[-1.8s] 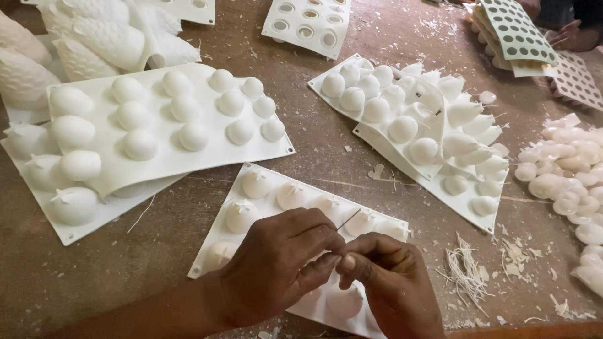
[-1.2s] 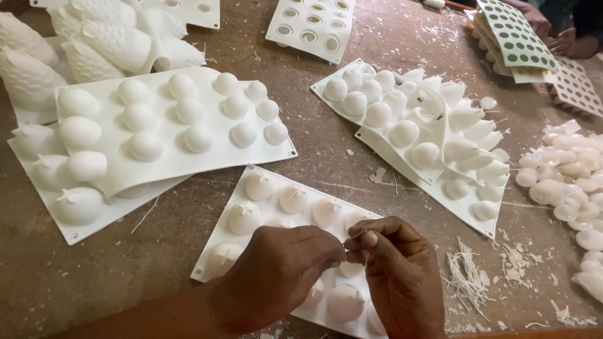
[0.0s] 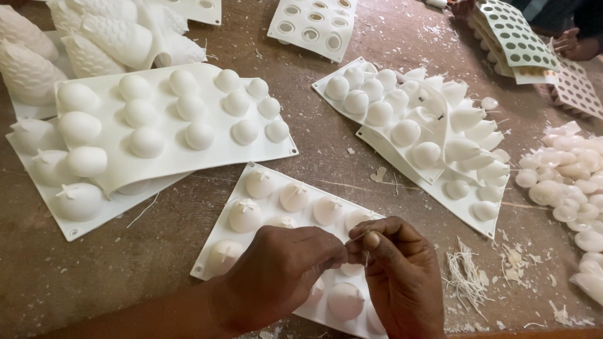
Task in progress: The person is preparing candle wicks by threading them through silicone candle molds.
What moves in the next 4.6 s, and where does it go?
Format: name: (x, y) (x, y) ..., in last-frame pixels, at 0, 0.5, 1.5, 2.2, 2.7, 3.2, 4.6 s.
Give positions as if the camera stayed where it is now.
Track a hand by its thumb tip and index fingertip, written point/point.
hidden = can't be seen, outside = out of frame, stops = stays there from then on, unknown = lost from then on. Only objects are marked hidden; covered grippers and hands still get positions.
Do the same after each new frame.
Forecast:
left hand: (337, 266)/(339, 257) (335, 264)/(341, 257) (324, 262)/(339, 258) (324, 262)/(336, 257) (329, 263)/(338, 257) (325, 264)/(340, 256) (340, 254)/(328, 242)
right hand: (375, 236)/(367, 232) (374, 235)/(367, 231) (375, 236)/(367, 232) (378, 238)/(367, 229) (377, 236)/(366, 230) (377, 238)/(366, 231) (341, 252)/(335, 248)

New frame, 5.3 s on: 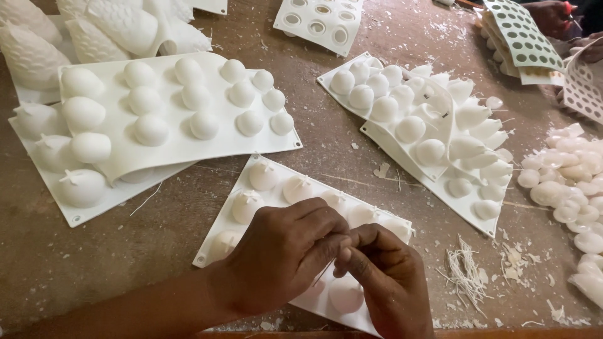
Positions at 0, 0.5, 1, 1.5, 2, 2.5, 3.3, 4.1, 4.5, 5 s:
thin metal needle: (325, 270) (335, 265) (452, 235) (422, 218) (420, 219) (416, 219) (403, 217) (396, 208) (401, 204) (396, 205)
short white wick: hidden (355, 237) (489, 228) (451, 221) (450, 221) (445, 220) (403, 214) (390, 199) (402, 190) (394, 197)
left hand: (345, 241)/(337, 237) (343, 232)/(334, 227) (354, 216)/(352, 206) (390, 216)/(384, 214) (390, 214)/(386, 213) (391, 217)/(386, 215) (395, 222)/(389, 210) (389, 227)/(395, 205) (389, 229)/(389, 214) (388, 219)/(382, 216)
right hand: (346, 250)/(339, 248) (363, 248)/(358, 245) (491, 233)/(492, 233) (454, 225)/(459, 222) (451, 224)/(455, 221) (448, 224)/(452, 221) (407, 223)/(415, 219) (409, 238)/(399, 228) (398, 234)/(386, 227) (403, 234)/(384, 227)

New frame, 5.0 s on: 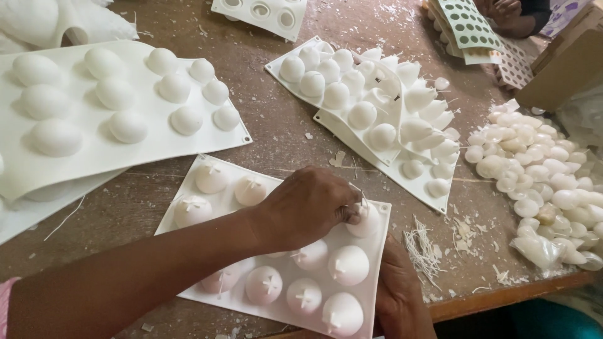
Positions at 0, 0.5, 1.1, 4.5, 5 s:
thin metal needle: (362, 200) (374, 225) (386, 249) hidden hidden
short white wick: (359, 192) (365, 207) (358, 201) (377, 229) (377, 229)
right hand: (370, 227)/(352, 220) (379, 232)/(364, 213) (388, 234)/(387, 230) unknown

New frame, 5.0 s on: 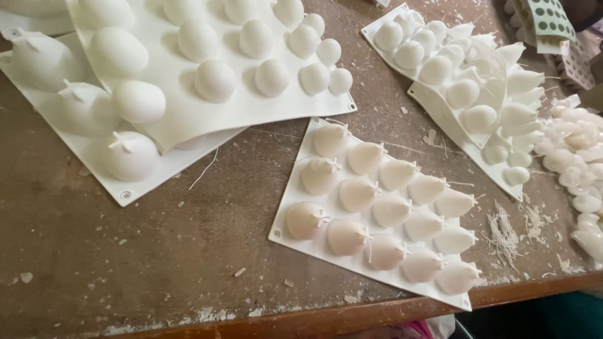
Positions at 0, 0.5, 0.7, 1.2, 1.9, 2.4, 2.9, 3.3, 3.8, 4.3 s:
right hand: (514, 330)/(509, 326) outside/(443, 332) outside/(465, 334) outside/(448, 337) (383, 318)/(381, 300) (392, 319)/(395, 302) (504, 311)/(511, 307) outside (463, 298)/(464, 284) (428, 276)/(437, 271)

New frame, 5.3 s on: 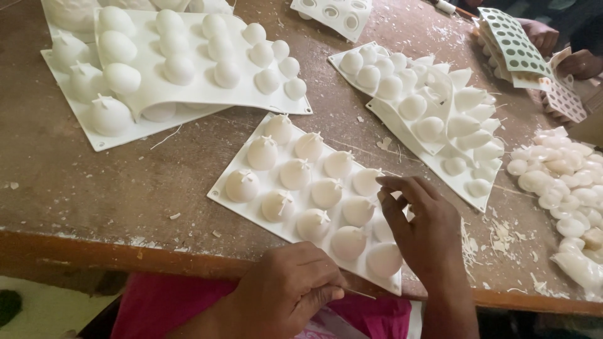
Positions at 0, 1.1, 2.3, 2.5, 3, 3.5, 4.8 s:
thin metal needle: (356, 293) (331, 260) (335, 263) (354, 281) (347, 276) (340, 271) (361, 300)
short white wick: hidden (455, 254) (401, 285) (358, 319) (341, 310) (339, 296) (370, 290)
left hand: (342, 296)/(335, 286) (313, 262)/(322, 254) (327, 274)/(330, 264) (337, 296)/(348, 283) (341, 308)/(339, 301) (332, 296)/(331, 293) (344, 316)/(353, 307)
right hand: (380, 196)/(380, 184) (462, 259)/(464, 252) (415, 293)/(418, 276) (364, 312)/(367, 265) (356, 301)/(348, 277) (348, 306)/(342, 302) (376, 296)/(373, 289)

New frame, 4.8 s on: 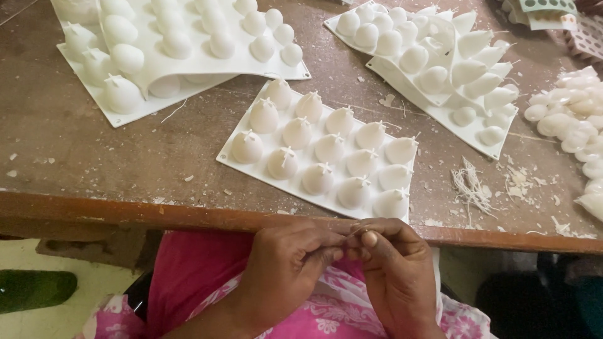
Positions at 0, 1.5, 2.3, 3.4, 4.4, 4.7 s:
thin metal needle: (352, 234) (348, 240) (350, 241) (350, 244) (342, 249) (339, 250)
short white wick: (366, 231) (362, 231) (364, 233) (365, 237) (346, 247) (340, 250)
left hand: (337, 250)/(345, 241) (333, 255)/(338, 241) (332, 256)/(338, 244) (332, 260)/(333, 249) (336, 249)/(329, 242) (330, 246)/(326, 246)
right hand: (371, 236)/(368, 230) (371, 237)/(368, 233) (370, 239)/(368, 235) (367, 240)/(360, 236) (345, 252)/(341, 250) (347, 254)/(342, 251)

